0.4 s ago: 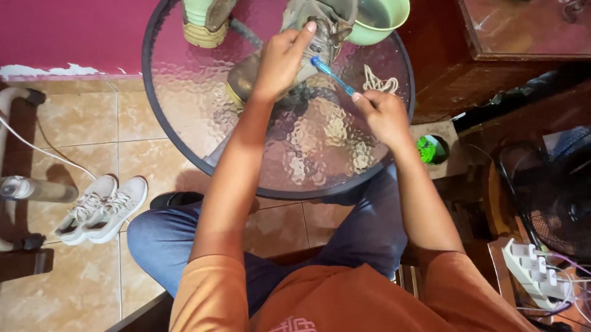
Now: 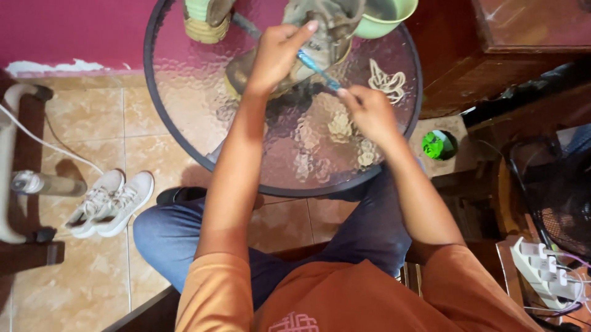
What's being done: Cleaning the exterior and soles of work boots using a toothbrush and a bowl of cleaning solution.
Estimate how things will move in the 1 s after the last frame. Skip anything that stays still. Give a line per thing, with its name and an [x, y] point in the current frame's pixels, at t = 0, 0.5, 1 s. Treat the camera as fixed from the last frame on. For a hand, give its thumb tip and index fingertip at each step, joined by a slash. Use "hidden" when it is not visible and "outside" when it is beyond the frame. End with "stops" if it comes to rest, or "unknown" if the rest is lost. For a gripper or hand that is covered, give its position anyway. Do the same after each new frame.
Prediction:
blue toothbrush: [321, 73] [311, 82] [316, 62]
left hand: [313, 25]/[285, 46] [294, 15]/[308, 37] [272, 8]/[307, 26]

